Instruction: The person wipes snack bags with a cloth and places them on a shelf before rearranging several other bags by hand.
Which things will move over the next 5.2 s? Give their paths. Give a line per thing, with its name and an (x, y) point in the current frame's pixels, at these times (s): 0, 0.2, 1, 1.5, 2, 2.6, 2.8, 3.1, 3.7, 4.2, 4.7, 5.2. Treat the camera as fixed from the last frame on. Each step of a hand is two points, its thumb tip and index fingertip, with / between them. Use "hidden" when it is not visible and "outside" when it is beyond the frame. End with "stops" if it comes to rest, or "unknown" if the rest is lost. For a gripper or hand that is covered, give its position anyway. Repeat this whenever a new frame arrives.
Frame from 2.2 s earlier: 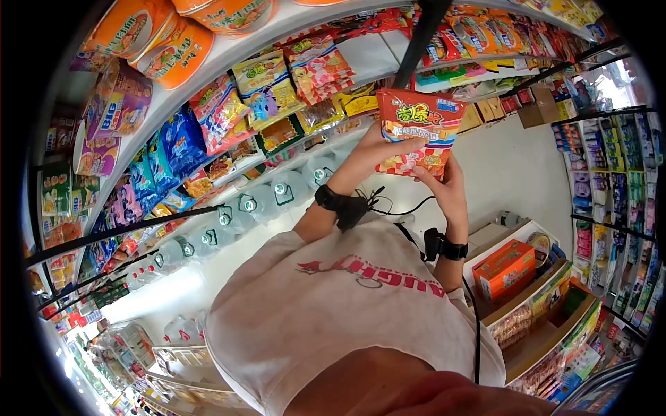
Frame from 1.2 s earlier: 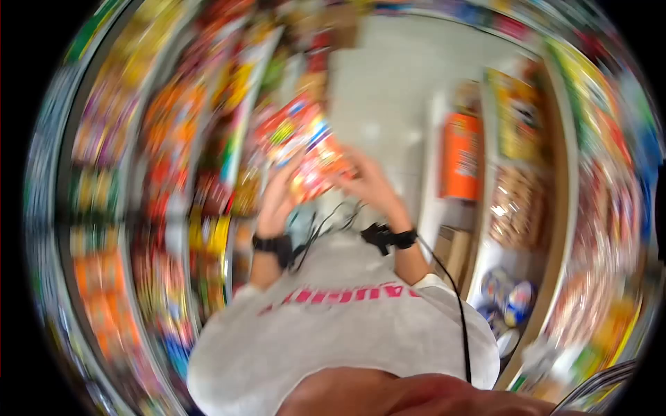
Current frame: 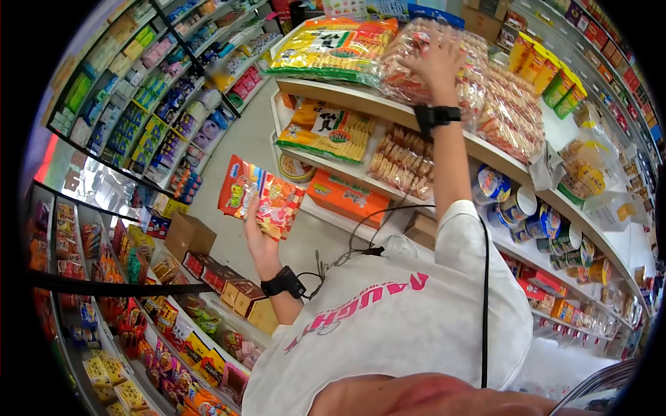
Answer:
bunch of red snack bags: (260, 197) (264, 190) (240, 220) (217, 296) (211, 313) (224, 317) (244, 349) outside outside outside outside hidden
bunch of coral-pink snack bags: (425, 50) (427, 49) (244, 124) (213, 289) (219, 287) (228, 277) (239, 312) (284, 393) outside outside outside outside
left hand: (256, 200)/(259, 191) (259, 191)/(260, 183) (241, 219)/(238, 210) (226, 291)/(223, 279) (219, 302)/(215, 294) (236, 299)/(222, 301) (246, 333)/(237, 332) (298, 408)/(290, 405) outside outside outside outside
right hand: (400, 55)/(433, 23) (413, 61)/(435, 31) (269, 156)/(266, 130) (234, 313)/(211, 288) (233, 298)/(221, 261) (249, 289)/(230, 256) (264, 318)/(237, 296) (306, 387)/(275, 385) outside outside outside outside

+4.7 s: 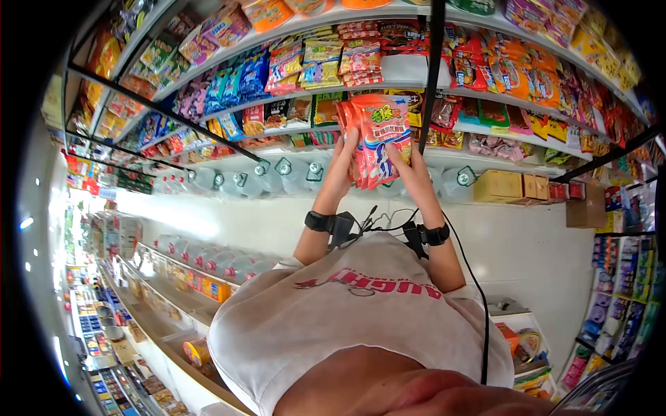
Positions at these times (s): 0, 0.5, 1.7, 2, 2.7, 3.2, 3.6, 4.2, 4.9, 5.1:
bunch of coral-pink snack bags: (379, 138) (408, 137) (358, 42) (360, 41) (356, 32) (351, 33) (356, 35) (351, 36) (354, 38) (360, 39)
left hand: (354, 132)/(359, 129) (401, 140)/(394, 130) (343, 28)/(355, 30) (340, 29)/(348, 31) (339, 23)/(350, 28) (333, 23)/(338, 25) (339, 26)/(344, 27) (328, 23)/(333, 22) (330, 26)/(336, 26) (331, 29)/(341, 29)
right hand: (390, 147)/(392, 137) (423, 159)/(432, 136) (371, 38)/(379, 38) (371, 36)/(380, 33) (362, 29)/(375, 24) (361, 27)/(379, 21) (368, 23)/(377, 19) (369, 22)/(377, 18) (361, 28)/(371, 21) (365, 37)/(381, 21)

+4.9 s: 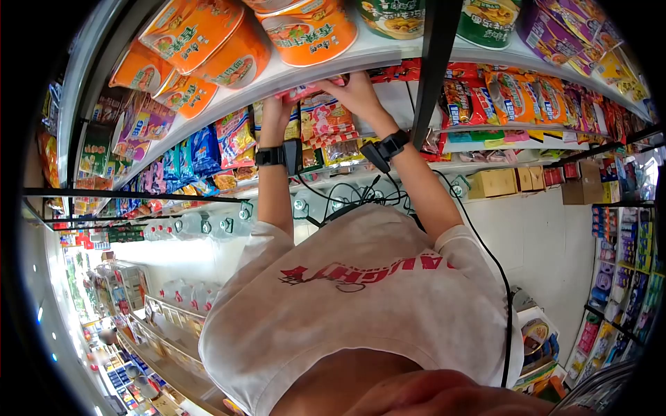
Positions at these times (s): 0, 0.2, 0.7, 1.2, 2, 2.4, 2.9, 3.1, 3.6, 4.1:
bunch of red snack bags: hidden hidden hidden (359, 94) (379, 152) (374, 159) hidden hidden hidden hidden
bunch of coral-pink snack bags: (310, 89) (318, 94) (348, 116) (386, 149) (447, 172) (425, 165) (386, 158) (376, 149) (390, 131) (362, 121)
left hand: (275, 75)/(284, 70) (277, 85)/(290, 77) (318, 109)/(327, 106) (348, 138)/(357, 130) (394, 165)/(390, 150) (380, 157)/(387, 148) (370, 164)/(377, 149) (358, 150)/(369, 140) (381, 138)/(378, 115) (339, 115)/(352, 113)
right hand: (317, 83)/(328, 63) (324, 98)/(343, 63) (349, 141)/(376, 98) (398, 167)/(410, 150) (470, 181)/(465, 165) (439, 178)/(440, 161) (397, 167)/(405, 159) (390, 157)/(401, 145) (402, 142)/(405, 130) (470, 126)/(453, 125)

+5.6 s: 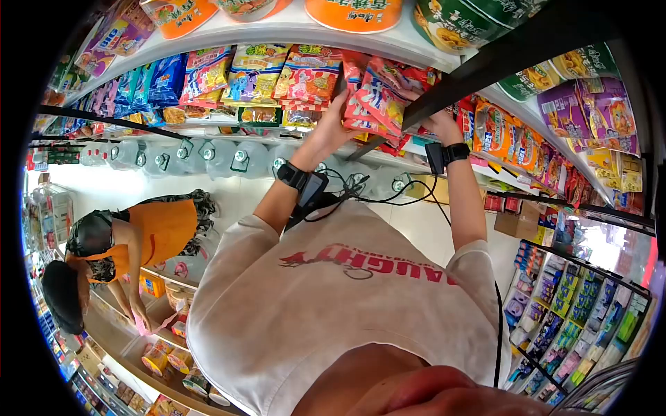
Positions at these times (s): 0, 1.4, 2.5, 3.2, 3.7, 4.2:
bunch of coral-pink snack bags: (377, 100) (373, 86) (381, 89) (375, 86) (372, 90) (373, 92)
left hand: (345, 91)/(358, 91) (336, 99)/(360, 99) (393, 86)/(365, 52) (365, 109)/(387, 85) (367, 115)/(387, 92) (367, 118)/(389, 89)
right hand: (412, 96)/(401, 94) (403, 88)/(412, 90) (394, 82)/(391, 78) (415, 70)/(415, 61) (377, 65)/(368, 57) (371, 68)/(363, 58)

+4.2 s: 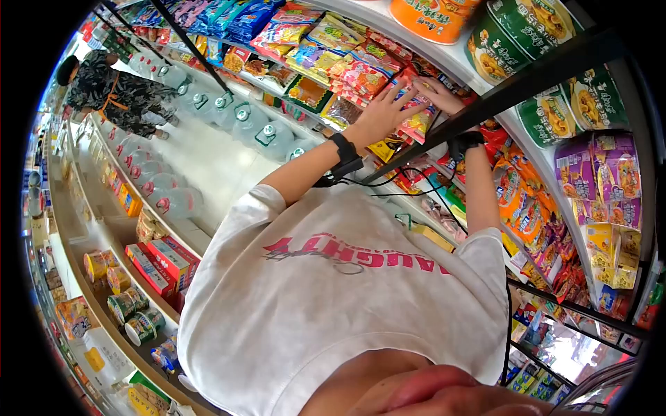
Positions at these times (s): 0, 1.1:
right hand: (419, 85)/(416, 78) (393, 154)/(405, 136)

